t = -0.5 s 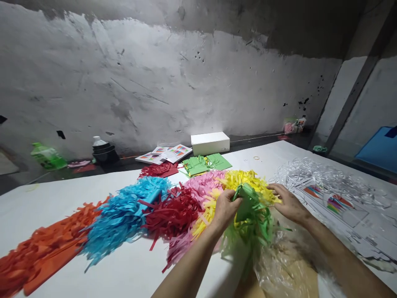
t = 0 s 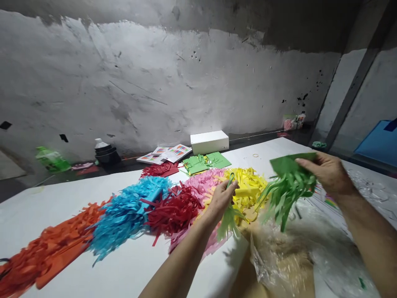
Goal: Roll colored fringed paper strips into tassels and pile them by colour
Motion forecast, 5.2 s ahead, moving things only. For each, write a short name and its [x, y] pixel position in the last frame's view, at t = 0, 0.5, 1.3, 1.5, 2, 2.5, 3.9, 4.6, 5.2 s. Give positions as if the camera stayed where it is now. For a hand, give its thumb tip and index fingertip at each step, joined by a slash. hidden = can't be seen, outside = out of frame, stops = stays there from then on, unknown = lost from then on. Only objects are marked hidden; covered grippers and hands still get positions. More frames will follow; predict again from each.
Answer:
green paper tassel: [228, 215] [253, 214] [254, 222] stops
stack of green fringed paper sheets: [289, 182] [295, 195] outside hidden hidden hidden outside outside hidden
light green fringed paper sheet: hidden hidden hidden hidden hidden [192, 251] [208, 275] [226, 246] hidden
left hand: [240, 181]/[239, 189] [253, 190]/[248, 184] [181, 271]/[176, 287] outside outside outside outside/[137, 275] outside outside
right hand: [295, 160]/[298, 159] [288, 174]/[289, 179] [184, 280]/[189, 284] outside outside [203, 242]/[212, 242] [217, 258]/[223, 262] [238, 234]/[241, 234] outside

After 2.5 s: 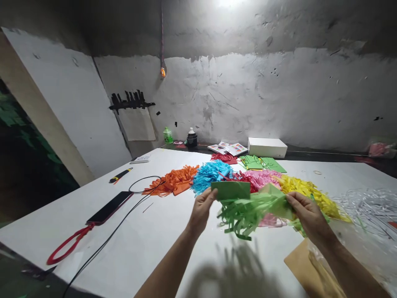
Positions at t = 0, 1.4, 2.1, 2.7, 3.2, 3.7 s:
stack of green fringed paper sheets: [242, 207] [262, 224] [260, 217] [244, 226] [236, 206] hidden
light green fringed paper sheet: [273, 201] [279, 221] [290, 215] hidden hidden [248, 245]
left hand: [218, 190]/[223, 191] [235, 218]/[234, 202] [226, 205]/[229, 209] [250, 208]/[243, 208] [231, 184]/[227, 187] unknown
right hand: [286, 196]/[285, 204] [290, 212]/[289, 220] [305, 209]/[304, 214] [245, 225]/[241, 216] [251, 232]/[240, 224] [263, 264]/[258, 264]

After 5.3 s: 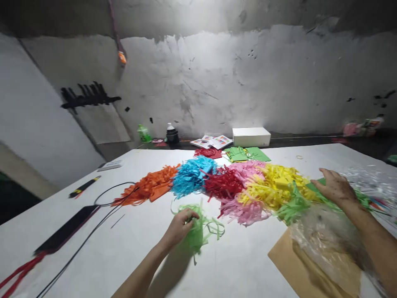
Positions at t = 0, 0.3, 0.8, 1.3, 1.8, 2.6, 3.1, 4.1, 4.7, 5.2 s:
stack of green fringed paper sheets: [344, 196] [315, 190] stops
light green fringed paper sheet: [196, 228] [199, 239] [193, 242] [208, 235] [201, 230] [191, 234] [199, 250] [213, 248] [198, 245] [215, 255]
left hand: [192, 222]/[198, 221] [195, 246]/[198, 249] [143, 236]/[149, 232] [175, 219]/[168, 220] [199, 238]/[204, 241] [184, 215]/[188, 220] [191, 223]/[196, 227] [201, 232]/[202, 237] [164, 240]/[164, 248] [210, 266]/[207, 249]
right hand: [311, 175]/[313, 173] [229, 215]/[225, 209] [203, 229]/[212, 233] [221, 222]/[224, 224] [217, 223]/[216, 210] [222, 212]/[226, 197] [214, 219]/[217, 223] [223, 224]/[221, 220] [237, 241]/[228, 218] [233, 252]/[224, 238]

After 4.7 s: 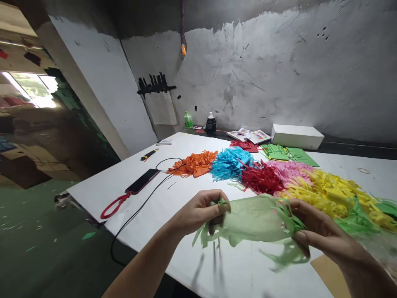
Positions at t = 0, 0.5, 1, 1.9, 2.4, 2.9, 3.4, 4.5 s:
light green fringed paper sheet: [254, 219] [254, 237] [250, 237] [249, 238] [243, 238] [246, 238] [241, 238] [245, 232]
left hand: [231, 204]/[227, 211] [251, 243]/[248, 228] [237, 243]/[240, 246] [225, 243]/[233, 247] [223, 237]/[226, 235] [232, 234]/[236, 240] [232, 233]/[233, 238] [230, 232]/[232, 235]
right hand: [294, 230]/[280, 207] [272, 241]/[261, 225] [261, 255]/[251, 232] [278, 254]/[265, 225] [269, 243]/[266, 248] [265, 238]/[258, 235] [252, 229]/[246, 228] [270, 240]/[254, 218]

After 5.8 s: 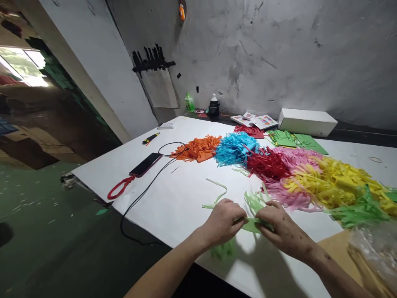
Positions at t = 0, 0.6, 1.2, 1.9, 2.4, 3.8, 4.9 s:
light green fringed paper sheet: [251, 223] [248, 228] [254, 234] [241, 233] stops
left hand: [247, 223]/[248, 224] [243, 229]/[239, 231] [220, 235]/[221, 234] [229, 226]/[232, 229] [232, 232]/[231, 239] [232, 237]/[230, 241] [230, 231]/[230, 235]
right hand: [259, 223]/[266, 231] [259, 233]/[251, 208] [283, 235]/[291, 244] [258, 229]/[252, 235] [265, 229]/[259, 238] [257, 232]/[252, 239] [259, 231]/[262, 237]

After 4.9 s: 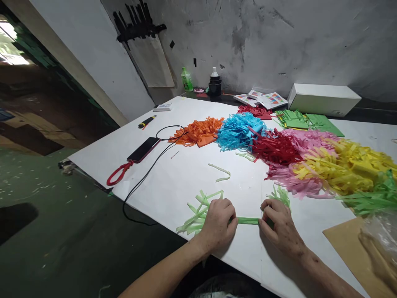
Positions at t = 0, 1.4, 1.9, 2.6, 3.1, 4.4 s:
left hand: [233, 218]/[233, 222] [231, 221]/[232, 228] [232, 218]/[233, 224] [238, 220]/[234, 225] [236, 219]/[237, 223] [244, 220]/[245, 223]
right hand: [264, 217]/[267, 224] [270, 220]/[267, 232] [272, 221]/[264, 229] [262, 218]/[263, 227] [266, 219]/[262, 226] [261, 220]/[257, 225]

